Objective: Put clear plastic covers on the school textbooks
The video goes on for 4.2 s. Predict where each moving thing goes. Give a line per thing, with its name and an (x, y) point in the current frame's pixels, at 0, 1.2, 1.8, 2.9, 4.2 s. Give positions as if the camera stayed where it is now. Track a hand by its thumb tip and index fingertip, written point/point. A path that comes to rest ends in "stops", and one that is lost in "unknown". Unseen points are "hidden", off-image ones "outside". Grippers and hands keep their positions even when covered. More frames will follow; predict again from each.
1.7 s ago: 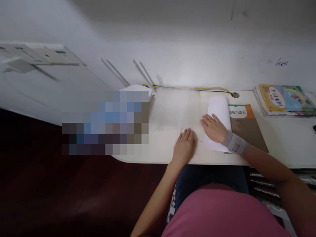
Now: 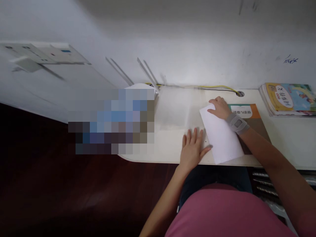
left hand: (209, 147)/(202, 131) (210, 150)/(206, 136) (207, 154)/(201, 134) (207, 151)/(207, 138) (206, 151)/(207, 138)
right hand: (209, 110)/(209, 103) (208, 136)/(209, 135) (211, 167)/(208, 148) (212, 135)/(209, 130) (209, 102)/(210, 102)

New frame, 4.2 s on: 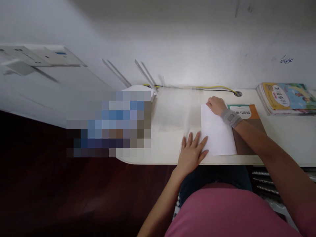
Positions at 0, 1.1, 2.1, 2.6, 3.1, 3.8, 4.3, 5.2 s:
green illustrated textbook: (234, 130) (232, 130) (229, 130) (230, 130) (228, 130) (238, 129) (246, 131) (241, 142)
clear plastic book cover: (197, 124) (196, 127) (192, 128) (193, 129) (192, 128) (209, 122) (224, 121) (241, 142)
left hand: (206, 151)/(207, 138) (177, 141)/(179, 140) (178, 141)/(177, 137) (180, 142)/(177, 136) (179, 142)/(175, 136) (191, 124)/(202, 117) (231, 109)/(224, 98) (230, 111)/(221, 112)
right hand: (207, 103)/(208, 102) (216, 127)/(220, 113) (212, 127)/(217, 113) (210, 127)/(215, 112) (208, 130)/(213, 114) (227, 135)/(227, 122) (222, 159)/(231, 131) (269, 134)/(266, 134)

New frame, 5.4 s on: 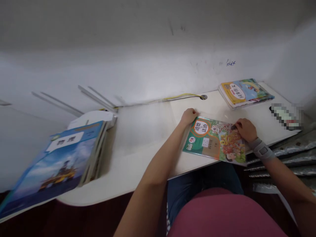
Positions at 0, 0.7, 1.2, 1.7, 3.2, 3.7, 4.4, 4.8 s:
green illustrated textbook: (216, 140) (217, 137) (215, 139) (215, 137) (215, 137) (218, 139) (246, 89) (243, 90)
clear plastic book cover: (216, 140) (217, 137) (215, 139) (215, 137) (215, 137) (218, 139) (246, 89) (243, 90)
left hand: (198, 114)/(195, 116) (211, 121)/(207, 116) (212, 126)/(210, 117) (196, 122)/(192, 120) (203, 117)/(197, 120) (195, 136)/(195, 136) (230, 92)/(229, 91) unknown
right hand: (237, 124)/(236, 126) (234, 118)/(232, 111) (211, 127)/(211, 118) (228, 125)/(230, 117) (230, 127)/(229, 121) (232, 125)/(230, 120) (217, 145)/(213, 138) (219, 144)/(216, 139)

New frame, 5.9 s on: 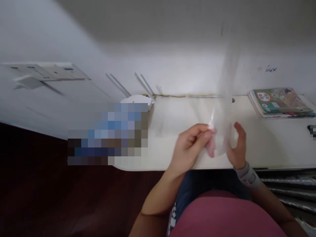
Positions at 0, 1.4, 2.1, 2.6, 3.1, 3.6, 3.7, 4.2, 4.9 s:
clear plastic book cover: (223, 109) (197, 134) (181, 134) stops
blue physics textbook: (111, 132) (111, 140) (214, 114) (210, 130) (204, 130) (198, 131) (197, 132) (194, 131) (192, 132)
left hand: (207, 134)/(212, 133) (135, 137)/(133, 136) (191, 121)/(192, 112) (194, 132)/(195, 127) (188, 131)/(191, 126) (175, 138)/(170, 130) (171, 138)/(167, 130) (179, 141)/(177, 136) (178, 141)/(174, 137)
right hand: (227, 139)/(237, 124) (209, 160)/(205, 147) (236, 146)/(232, 139) (226, 149)/(224, 139) (211, 154)/(212, 139) (212, 154)/(212, 140) (213, 154)/(211, 141) (214, 153)/(207, 143) (214, 152)/(207, 143)

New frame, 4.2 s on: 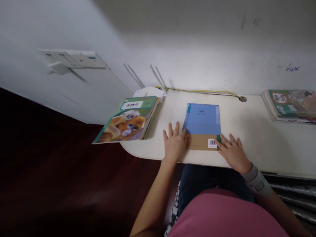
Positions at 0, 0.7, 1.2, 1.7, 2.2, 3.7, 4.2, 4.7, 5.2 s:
clear plastic book cover: (190, 128) (190, 128) (226, 128) (244, 131) (247, 131) (248, 134) (249, 134) stops
blue physics textbook: (202, 127) (201, 127) (203, 125) (212, 127) (213, 128) (212, 132) (212, 132) (214, 131) (217, 131)
left hand: (188, 135)/(186, 131) (187, 135)/(183, 131) (222, 152)/(219, 128) (235, 147)/(240, 141) (238, 149)/(243, 145) (235, 124)/(236, 119) (236, 125)/(237, 118) (239, 127)/(241, 119) (237, 144)/(238, 129)
right hand: (221, 150)/(215, 140) (221, 150)/(214, 141) (231, 149)/(230, 135) (245, 154)/(245, 142) (246, 155)/(248, 139) (244, 155)/(244, 142) (244, 155)/(244, 142) (244, 155)/(244, 142) (247, 145)/(249, 130)

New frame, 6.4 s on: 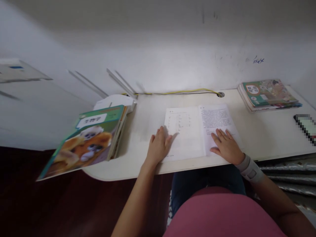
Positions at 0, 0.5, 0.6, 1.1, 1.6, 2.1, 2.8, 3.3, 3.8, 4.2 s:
clear plastic book cover: (197, 132) (197, 132) (197, 132) (197, 132) (197, 132) (163, 136) (186, 124) (184, 132) stops
blue physics textbook: (200, 132) (203, 133) (204, 132) (205, 131) (204, 132) (203, 133) (229, 125) (226, 128) (226, 128) (222, 127)
left hand: (170, 137)/(163, 128) (171, 137)/(163, 129) (171, 138)/(163, 129) (169, 137)/(166, 130) (170, 137)/(167, 131) (160, 137)/(159, 137) (176, 111)/(174, 115) (183, 137)/(180, 127) (215, 150)/(208, 135) (216, 145)/(213, 135)
right hand: (211, 149)/(213, 135) (216, 149)/(217, 135) (217, 150)/(218, 135) (213, 156)/(216, 137) (216, 159)/(218, 138) (202, 158)/(200, 143) (251, 110)/(234, 112) (242, 127)/(243, 120) (241, 128)/(241, 123) (235, 130)/(227, 120)

